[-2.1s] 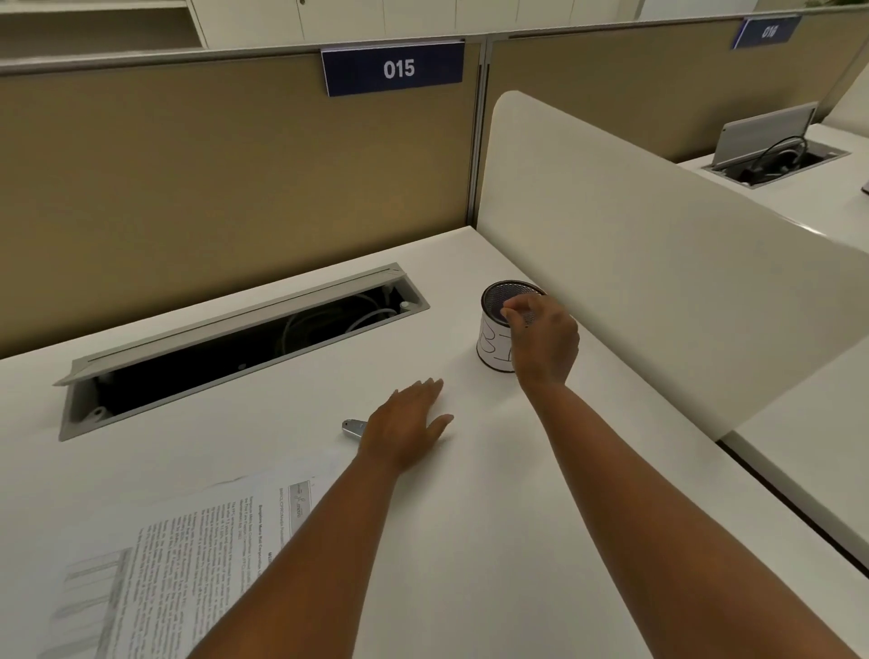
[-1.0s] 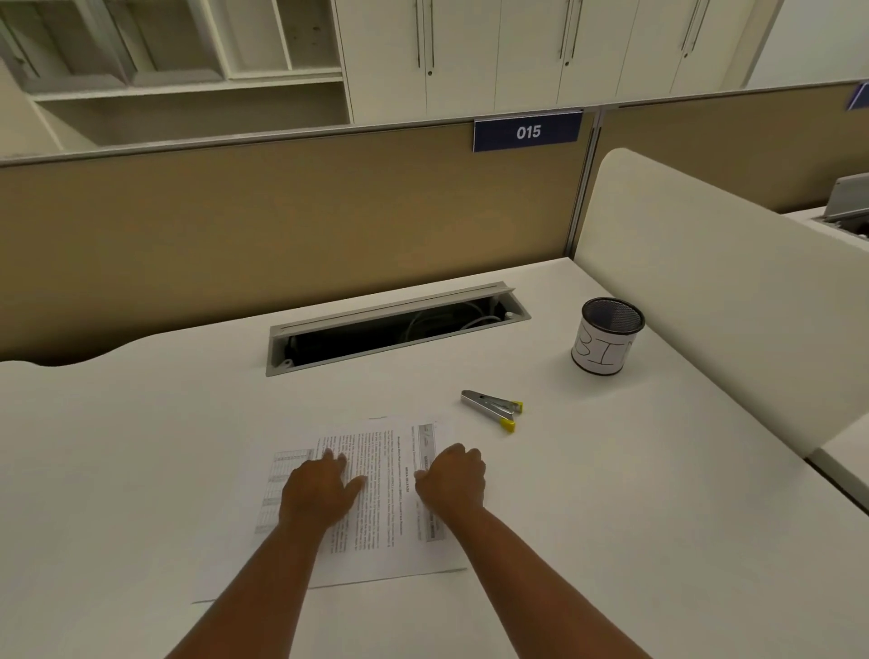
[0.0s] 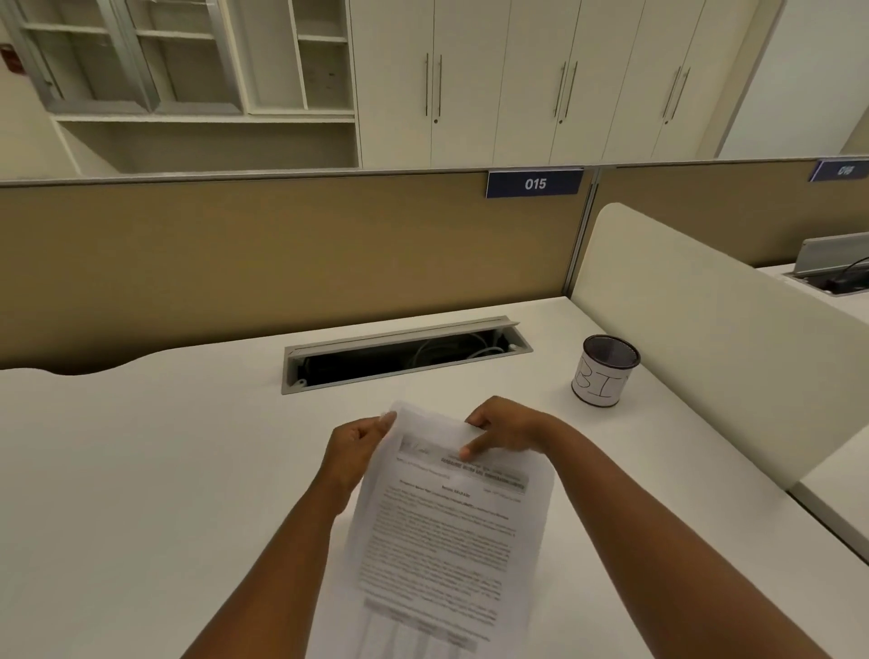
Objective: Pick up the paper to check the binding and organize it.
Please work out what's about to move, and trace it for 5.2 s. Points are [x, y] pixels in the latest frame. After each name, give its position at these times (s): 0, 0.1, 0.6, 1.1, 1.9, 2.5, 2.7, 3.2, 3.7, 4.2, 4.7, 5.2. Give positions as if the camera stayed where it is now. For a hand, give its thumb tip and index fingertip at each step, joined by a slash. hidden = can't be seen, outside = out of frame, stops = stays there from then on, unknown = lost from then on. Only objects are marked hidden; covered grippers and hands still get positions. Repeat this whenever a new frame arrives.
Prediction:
printed paper sheets: [437, 550] [442, 542] [461, 543] [463, 538] [457, 535] [456, 531] [456, 528] [457, 527] [450, 526] [461, 530] [466, 540] [457, 531]
left hand: [395, 414]/[403, 431] [404, 415]/[410, 427] [407, 411]/[416, 421] [393, 414]/[410, 424] [402, 413]/[419, 425] [410, 415]/[427, 422] [401, 410]/[420, 421] [399, 405]/[417, 416] [398, 408]/[419, 421] [397, 406]/[415, 420] [389, 403]/[401, 418] [398, 405]/[420, 414]
right hand: [455, 452]/[459, 446] [460, 447]/[461, 440] [418, 415]/[425, 402] [418, 414]/[420, 407] [418, 408]/[429, 407] [418, 398]/[416, 399] [418, 396]/[419, 393] [416, 395]/[416, 395] [414, 395]/[416, 387] [413, 406]/[423, 395] [413, 419]/[419, 402] [409, 397]/[424, 389]

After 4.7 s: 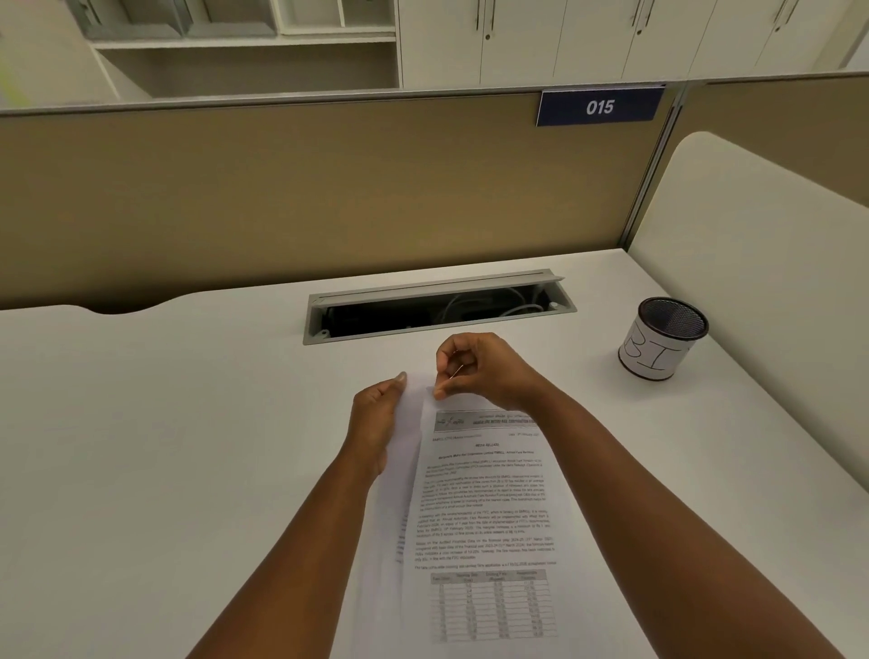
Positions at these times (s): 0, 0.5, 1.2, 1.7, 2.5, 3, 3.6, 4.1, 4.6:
printed paper sheets: [478, 527] [469, 517] [464, 514] [461, 508] [436, 432] [427, 424] [422, 409] [432, 420] [459, 428]
left hand: [404, 371]/[418, 387] [413, 373]/[437, 386] [423, 376]/[442, 385] [417, 369]/[438, 380] [348, 347]/[364, 345] [331, 341]/[347, 338] [322, 334]/[338, 326] [337, 334]/[355, 328] [371, 328]/[392, 328]
right hand: [429, 391]/[435, 374] [425, 367]/[443, 359] [424, 366]/[427, 357] [426, 359]/[425, 353] [495, 381]/[482, 385] [481, 396]/[479, 381] [488, 377]/[480, 362] [494, 347]/[506, 325] [399, 290]/[387, 282]

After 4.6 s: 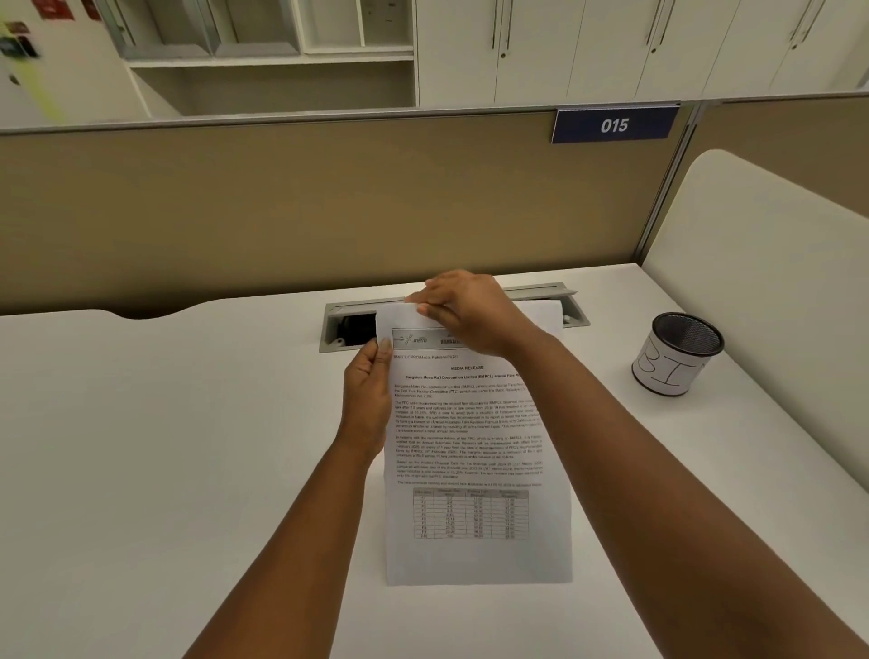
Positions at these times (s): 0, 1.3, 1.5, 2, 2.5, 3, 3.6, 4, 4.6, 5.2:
printed paper sheets: [472, 438] [469, 470] [456, 456] [444, 464] [450, 473] [456, 462] [455, 463] [432, 485] [402, 487] [403, 494]
silver stapler with yellow tips: [568, 414] [568, 414] [568, 414] [568, 414] [568, 414] [568, 414] [568, 414] [568, 414] [568, 414] [533, 394]
left hand: [389, 338]/[408, 339] [387, 333]/[405, 333] [388, 333]/[404, 332] [415, 351]/[420, 352] [416, 352]/[422, 355] [420, 382]/[420, 370] [405, 405]/[404, 401] [423, 366]/[420, 357] [425, 367]/[425, 368] [415, 376]/[416, 380]
right hand: [416, 301]/[405, 294] [426, 323]/[424, 313] [429, 323]/[429, 320] [421, 335]/[416, 320] [421, 336]/[422, 326] [439, 315]/[438, 316] [441, 312]/[440, 313] [440, 334]/[440, 335] [469, 435]/[473, 429] [537, 431]/[556, 416]

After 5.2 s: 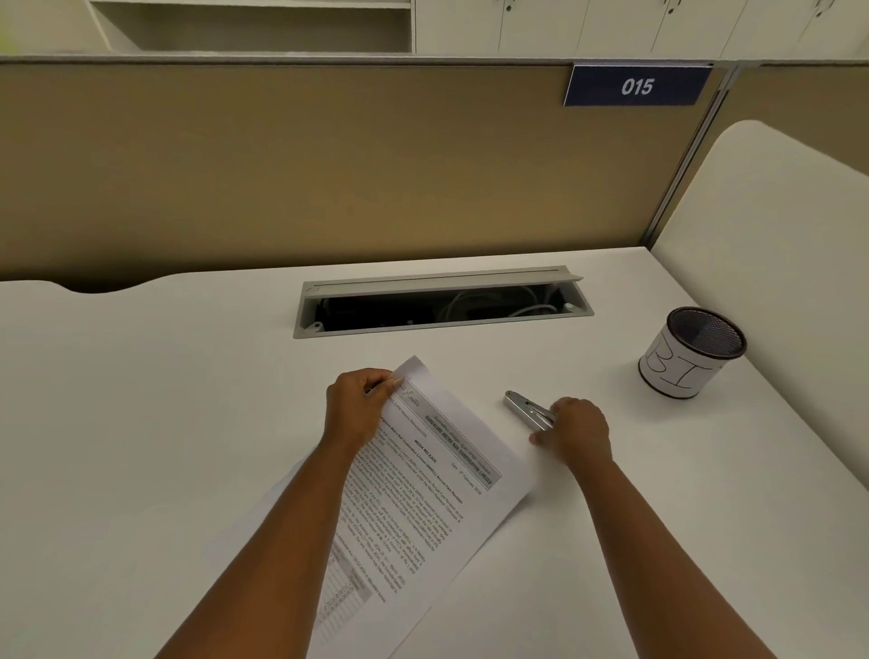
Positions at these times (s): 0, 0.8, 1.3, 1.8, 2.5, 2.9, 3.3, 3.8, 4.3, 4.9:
printed paper sheets: [380, 510] [384, 511] [392, 510] [390, 521] [386, 530] [382, 531] [375, 533] [370, 521] [374, 513] [375, 504]
silver stapler with yellow tips: [535, 412] [512, 409] [525, 406] [516, 401] [476, 415] [475, 416] [472, 418] [490, 393] [536, 406] hidden
left hand: [398, 375]/[400, 379] [407, 377]/[408, 380] [418, 374]/[418, 377] [430, 390]/[421, 398] [452, 412]/[442, 414] [454, 413]/[447, 416] [455, 412]/[448, 418] [444, 408]/[432, 411] [420, 381]/[419, 378] [412, 369]/[409, 369]
right hand: [532, 437]/[554, 420] [514, 397]/[519, 393] [531, 384]/[529, 386] [497, 376]/[483, 389] [453, 433]/[451, 416] [454, 437]/[455, 418] [450, 438]/[459, 423] [470, 394]/[474, 396] [525, 404]/[547, 398] [442, 412]/[446, 414]

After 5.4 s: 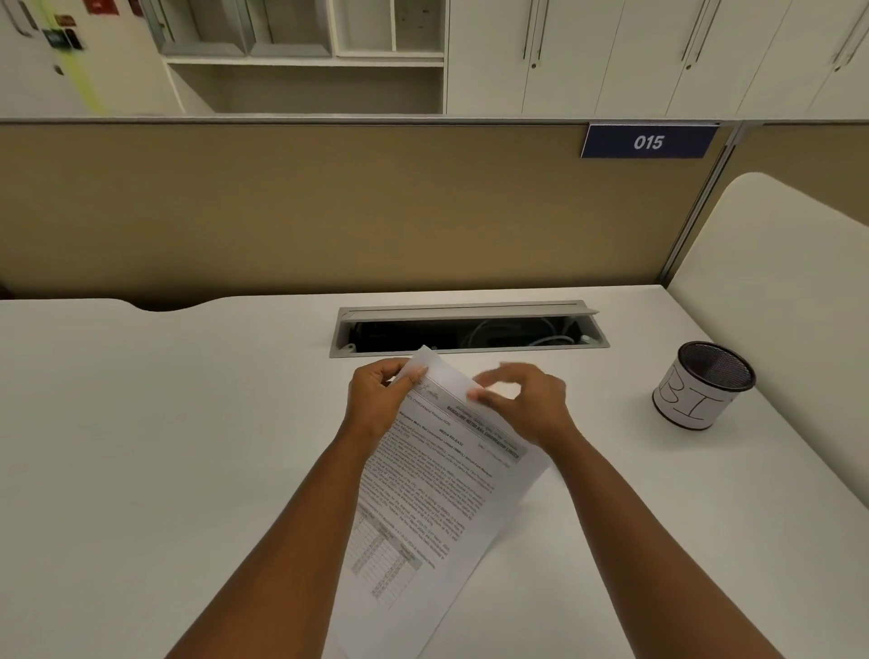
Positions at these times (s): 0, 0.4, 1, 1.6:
printed paper sheets: [414, 496] [434, 466] [451, 456] [448, 488]
left hand: [421, 366]/[424, 367] [380, 333]/[385, 339] [382, 450]/[382, 443] [382, 478]/[374, 474]
right hand: [469, 387]/[474, 380] [496, 427]/[487, 411] [491, 454]/[499, 436] [491, 469]/[504, 482]

